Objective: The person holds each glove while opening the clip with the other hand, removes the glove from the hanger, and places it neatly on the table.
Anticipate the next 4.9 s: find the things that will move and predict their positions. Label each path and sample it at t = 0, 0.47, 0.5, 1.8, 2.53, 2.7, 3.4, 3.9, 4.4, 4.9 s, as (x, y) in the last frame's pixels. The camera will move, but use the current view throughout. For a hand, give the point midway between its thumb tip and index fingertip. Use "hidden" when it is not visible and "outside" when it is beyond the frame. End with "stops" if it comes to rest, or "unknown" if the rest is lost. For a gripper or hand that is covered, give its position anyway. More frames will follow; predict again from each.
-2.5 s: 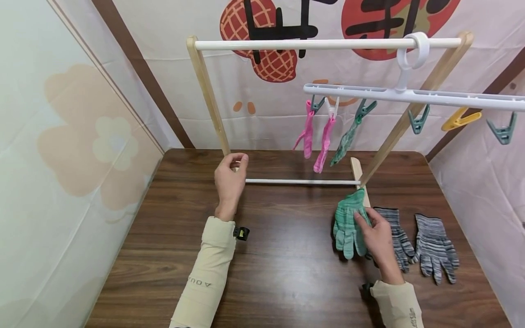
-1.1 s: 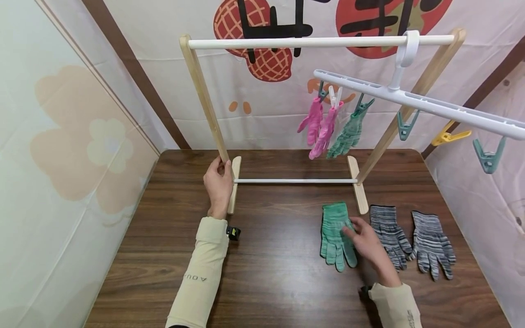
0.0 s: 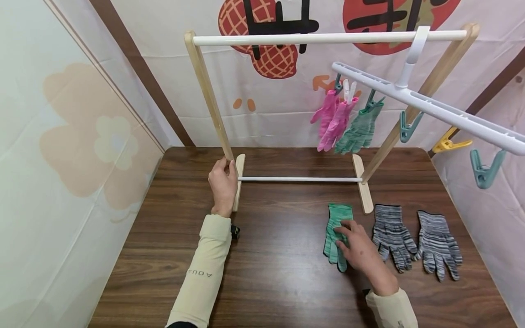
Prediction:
green knit glove: (360, 129) (360, 129) (360, 129) (359, 123) (344, 132) (343, 136) (348, 136) (348, 135) (348, 135) (357, 137)
left hand: (222, 159) (223, 159) (222, 159) (222, 159) (222, 159) (222, 159) (221, 159) (225, 151) (289, 135) (344, 119)
right hand: (324, 235) (325, 214) (325, 211) (351, 124) (345, 126) (342, 131) (337, 143) stops

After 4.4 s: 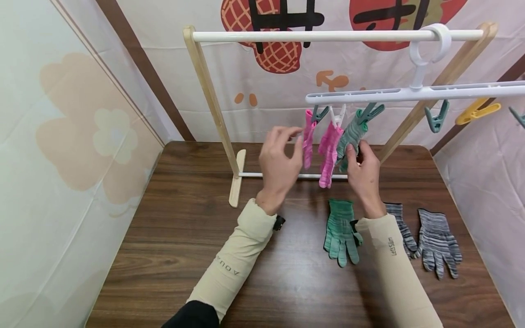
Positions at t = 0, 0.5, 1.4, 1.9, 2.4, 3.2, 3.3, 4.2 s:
green knit glove: (352, 138) (357, 140) (353, 156) (344, 165) (343, 167) (335, 175) (335, 176) (325, 191)
white clip hanger: (417, 93) (417, 93) (412, 93) (406, 102) (404, 101) (398, 85) stops
left hand: (291, 133) (347, 118) (357, 117) (359, 113) (363, 115) (349, 114) (342, 117) (285, 137)
right hand: (338, 144) (338, 146) (336, 148) (337, 147) (335, 151) (330, 174) (328, 174) (319, 186)

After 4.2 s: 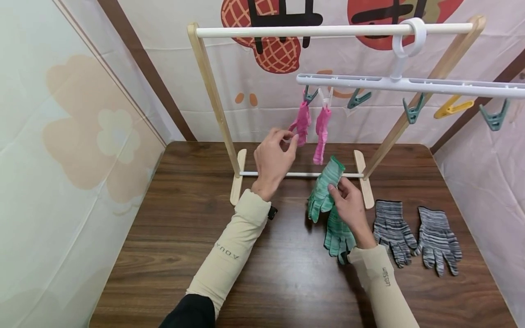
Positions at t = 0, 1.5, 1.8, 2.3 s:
green knit glove: (325, 190) (297, 225) stops
left hand: (285, 136) (220, 146) (225, 151) (225, 153)
right hand: (319, 185) (299, 206) (288, 220) (284, 223)

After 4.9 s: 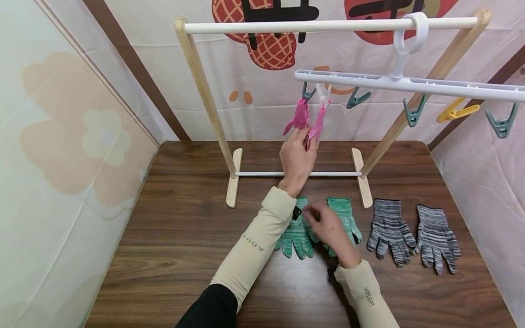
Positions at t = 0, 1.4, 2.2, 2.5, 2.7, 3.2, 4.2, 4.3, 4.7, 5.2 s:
pink knit glove: (316, 127) (313, 145) (287, 164) (258, 187) (249, 201) (249, 222) (243, 230) (242, 230) (256, 237) (256, 237)
white clip hanger: (397, 83) (402, 83) (404, 82) (407, 81) (408, 81) (408, 80) (393, 81) stops
left hand: (304, 132) (307, 147) (277, 164) (252, 181) (243, 193) (240, 210) (234, 213) stops
right hand: (293, 211) (310, 108) (311, 109) (310, 111) (312, 112) (312, 112) (336, 128) (346, 131) (378, 143) (372, 145)

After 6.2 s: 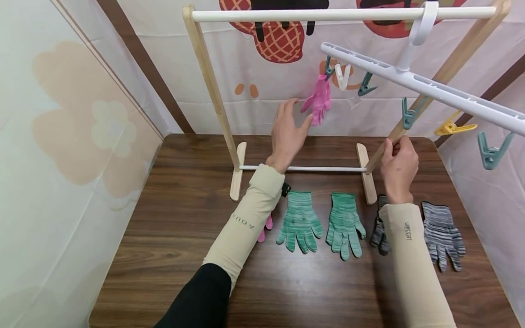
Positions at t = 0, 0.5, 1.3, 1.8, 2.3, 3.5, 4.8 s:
pink knit glove: (320, 99) (321, 95) (309, 117) (303, 129) (300, 138) (275, 171) (208, 220)
white clip hanger: (403, 76) (403, 76) (407, 75) (410, 75) (412, 75) (422, 79) (405, 74)
left hand: (295, 108) (308, 91) (298, 111) (292, 124) (291, 131) (260, 165) (196, 206)
right hand: (379, 142) (380, 141) (379, 145) (321, 136) (295, 109) (300, 114) (313, 139)

